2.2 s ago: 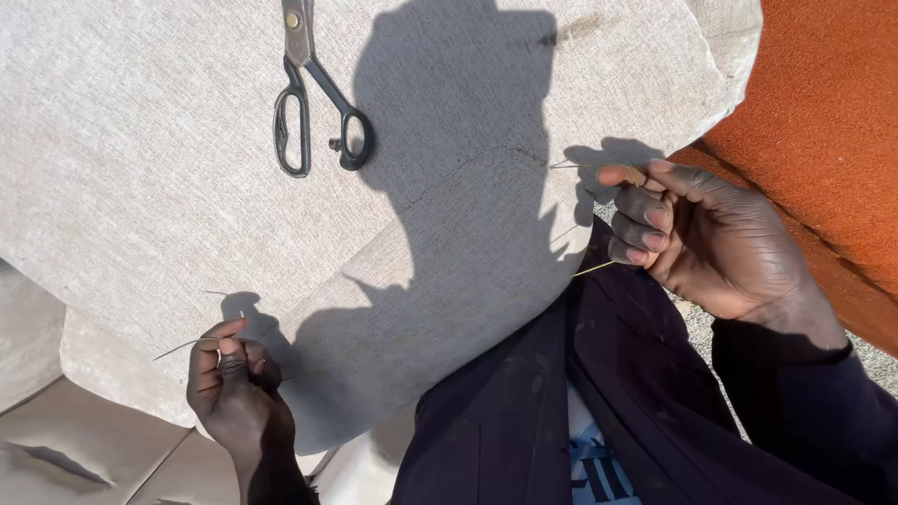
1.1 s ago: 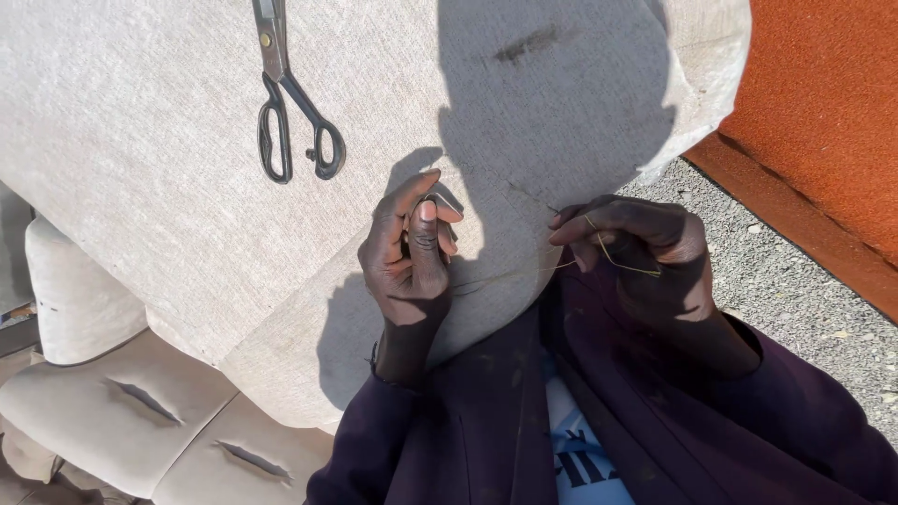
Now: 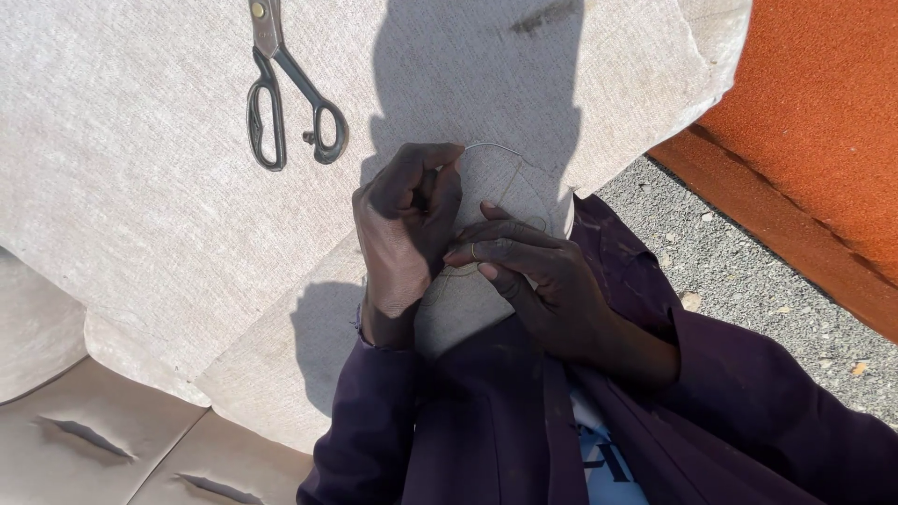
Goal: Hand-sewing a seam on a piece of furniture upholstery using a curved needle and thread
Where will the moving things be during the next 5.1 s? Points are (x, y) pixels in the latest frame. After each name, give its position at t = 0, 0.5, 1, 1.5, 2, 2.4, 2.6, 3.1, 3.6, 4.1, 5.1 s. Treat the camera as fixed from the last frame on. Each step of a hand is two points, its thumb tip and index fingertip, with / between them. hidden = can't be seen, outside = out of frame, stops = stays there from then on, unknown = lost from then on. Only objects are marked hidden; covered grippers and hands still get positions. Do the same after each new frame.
curved metal needle: (494, 144) (497, 143) (525, 156) (550, 201) (630, 246) (451, 236) (232, 267) (463, 163) (499, 144) (498, 148) (510, 160)
yellowish sewing thread: (470, 267) (450, 273) (463, 269) (478, 265) (503, 285) (522, 242) (506, 267) (498, 267) (485, 268) (481, 269) (504, 272)
left hand: (450, 166)/(458, 161) (458, 151)/(467, 152) (496, 159)/(508, 142) (531, 136)/(498, 141) (566, 192)/(625, 181) (474, 277)/(504, 267) (268, 277)/(287, 255) (422, 180)/(423, 164) (463, 154)/(469, 143) (464, 161)/(474, 154) (477, 167)/(457, 174)
right hand: (484, 263)/(451, 260) (479, 264)/(450, 262) (429, 448)/(414, 408) (531, 179)/(565, 204) (614, 195)/(625, 254) (574, 187)/(538, 184) (634, 160)/(606, 168) (555, 254)/(533, 245) (517, 254)/(495, 247) (515, 250)/(490, 250) (571, 187)/(574, 210)

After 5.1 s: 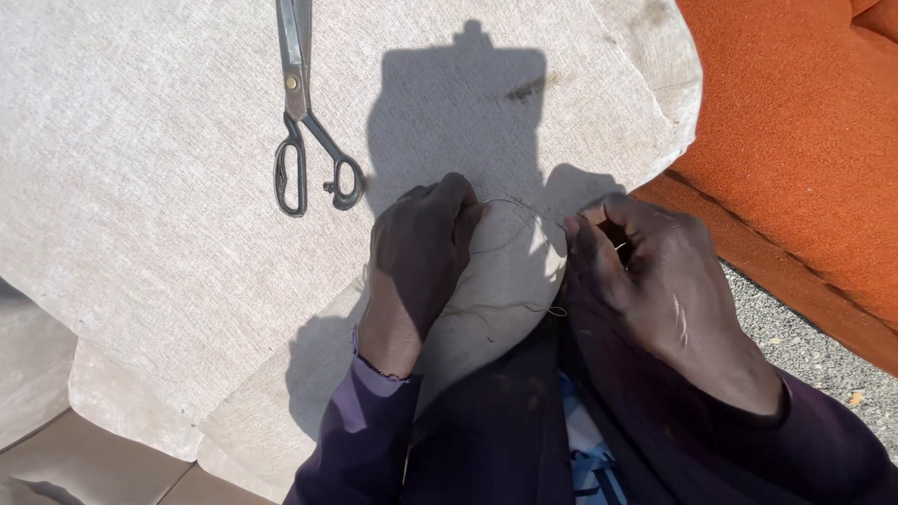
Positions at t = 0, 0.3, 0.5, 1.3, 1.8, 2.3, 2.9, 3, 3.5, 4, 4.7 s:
curved metal needle: (514, 202) (535, 212) (547, 225) (397, 347) (526, 214) (516, 202) (512, 193) (517, 193) (521, 199) (554, 225) (569, 225)
yellowish sewing thread: (512, 304) (502, 311) (511, 309) (565, 295) (513, 321) (500, 324) (483, 321) (481, 313) (563, 233) (529, 277) (510, 291)
left hand: (484, 209)/(466, 216) (520, 192)/(498, 208) (525, 201)/(514, 184) (410, 355)/(428, 352) (492, 228)/(489, 216) (485, 219)/(490, 212) (483, 191)/(500, 188) (497, 185)/(511, 188) (504, 202)/(505, 205) (530, 209)/(519, 214) (532, 195)/(522, 201)
right hand: (571, 225)/(575, 246) (542, 230)/(565, 252) (545, 241)/(565, 275) (609, 214)/(575, 213) (540, 343)/(505, 336) (515, 340)/(513, 360) (509, 332)/(523, 349) (501, 328)/(504, 336) (621, 239)/(640, 265) (453, 475)/(421, 424) (600, 228)/(583, 252)

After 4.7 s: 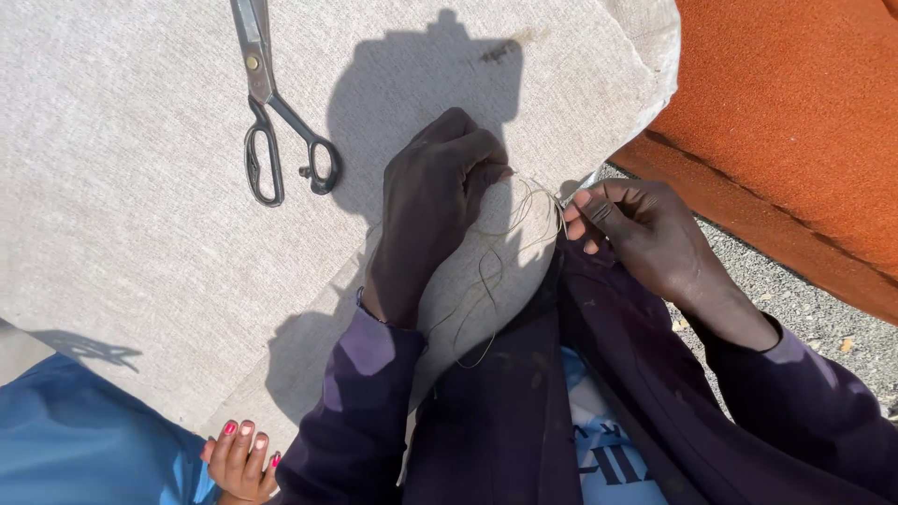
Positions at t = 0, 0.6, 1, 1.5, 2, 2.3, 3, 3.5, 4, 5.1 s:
curved metal needle: (547, 194) (549, 204) (548, 207) (551, 196) (501, 195) (324, 296) (509, 176) (494, 168) (490, 169) (549, 202)
yellowish sewing thread: (494, 267) (489, 279) (483, 286) (479, 314) (520, 216) (550, 283) (506, 293) (492, 295) (481, 297) (504, 268)
left hand: (507, 165)/(497, 172) (514, 158)/(500, 174) (508, 166)/(501, 175) (529, 197)/(537, 178) (505, 266)/(529, 275) (362, 301)/(364, 292) (470, 188)/(473, 175) (461, 181)/(469, 172) (455, 176)/(469, 168) (517, 178)/(495, 184)
right hand: (579, 194)/(565, 221) (504, 323)/(513, 324) (564, 290)/(578, 294) (578, 198)/(577, 201) (561, 239)/(530, 255) (580, 203)/(560, 207) (533, 259)/(532, 289) (518, 268)/(494, 265) (514, 279)/(497, 281) (573, 203)/(559, 230)

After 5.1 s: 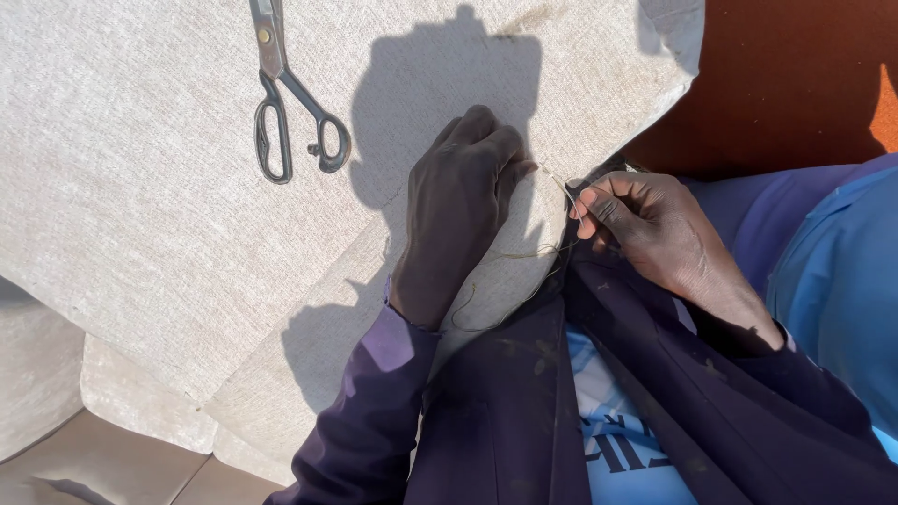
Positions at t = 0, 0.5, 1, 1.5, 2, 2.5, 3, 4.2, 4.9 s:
curved metal needle: (564, 188) (571, 201) (572, 206) (567, 200) (551, 190) (580, 173) (281, 289) (514, 166) (515, 156)
yellowish sewing thread: (516, 255) (508, 249) (497, 244) (480, 238) (527, 274) (550, 276) (565, 265) (525, 252) (512, 256)
left hand: (533, 162)/(510, 168) (531, 160)/(509, 118) (453, 146)/(450, 125) (437, 141)/(441, 121) (549, 172)/(554, 163) (555, 169)/(581, 172) (301, 293)/(311, 272) (474, 186)/(480, 177) (473, 169)/(489, 160)
right hand: (589, 190)/(574, 218) (570, 212)/(571, 218) (568, 208)/(579, 190) (502, 323)/(485, 294) (544, 192)/(551, 222) (659, 195)/(609, 262) (639, 166)/(628, 181) (605, 239)/(577, 250) (541, 276)/(523, 277)

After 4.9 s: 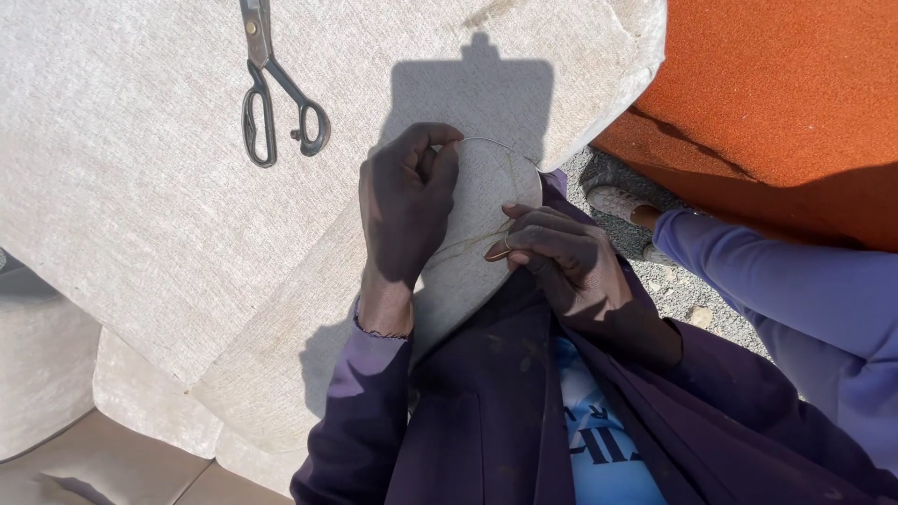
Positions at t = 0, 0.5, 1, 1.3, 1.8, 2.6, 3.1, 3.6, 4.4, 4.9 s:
curved metal needle: (490, 140) (487, 143) (528, 162) (599, 222) (480, 228) (496, 142) (488, 140) (511, 157) (550, 184) (541, 173)
yellowish sewing thread: (484, 237) (476, 263) (500, 263) (498, 302) (516, 203) (505, 248) (493, 249) (476, 259) (512, 254) (534, 244)
left hand: (447, 151)/(463, 143) (457, 150)/(438, 156) (518, 133)/(501, 143) (578, 198)/(593, 178) (504, 261)/(534, 270) (458, 154)/(456, 150) (460, 147)/(460, 144) (493, 156)/(497, 160) (525, 136)/(501, 156) (516, 143)/(489, 155)
right hand: (506, 251)/(492, 255) (471, 415)/(436, 400) (530, 166)/(540, 201) (582, 198)/(599, 231) (544, 196)/(504, 202) (572, 197)/(553, 198) (525, 216)/(508, 219) (479, 258)/(470, 231) (565, 176)/(570, 211) (601, 196)/(591, 204)

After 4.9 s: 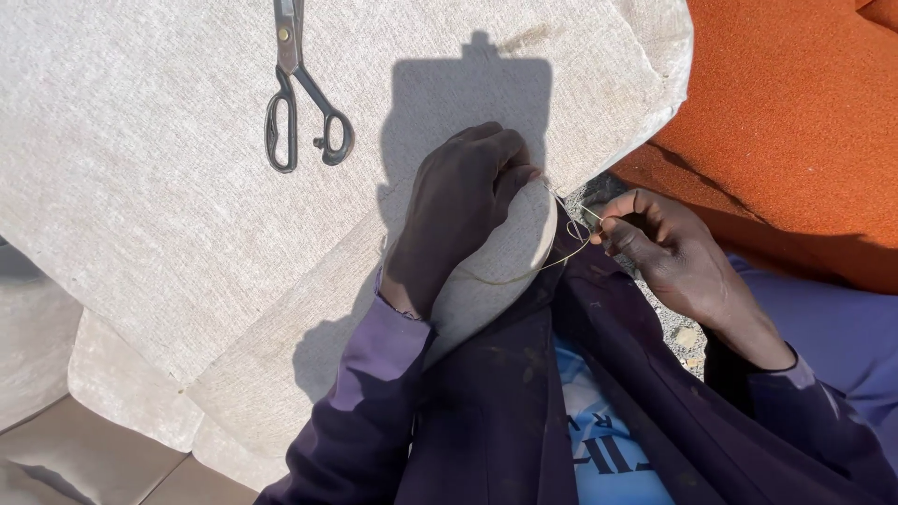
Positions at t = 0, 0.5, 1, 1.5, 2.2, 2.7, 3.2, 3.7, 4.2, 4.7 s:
curved metal needle: (558, 199) (563, 235) (568, 274) (244, 304) (319, 287) (511, 176) (525, 178) (520, 176) (519, 164) (515, 167)
yellowish sewing thread: (544, 267) (493, 285) (536, 222) (493, 290) (499, 313) (488, 320) (483, 317) (483, 319) (479, 318) (464, 315)
left hand: (536, 169)/(509, 179) (569, 190)/(558, 203) (588, 274)/(610, 280) (260, 296)/(281, 277) (319, 298)/(316, 266) (464, 195)/(467, 183) (485, 201)/(497, 202) (476, 195)/(483, 182) (492, 169)/(503, 168) (477, 162)/(490, 166)
right hand: (612, 224)/(601, 231) (529, 344)/(523, 331) (593, 248)/(563, 213) (601, 229)/(557, 211) (614, 223)/(589, 230) (561, 257)/(547, 265) (548, 264)/(529, 268) (543, 263)/(524, 269) (510, 268)/(506, 268) (518, 348)/(498, 292)

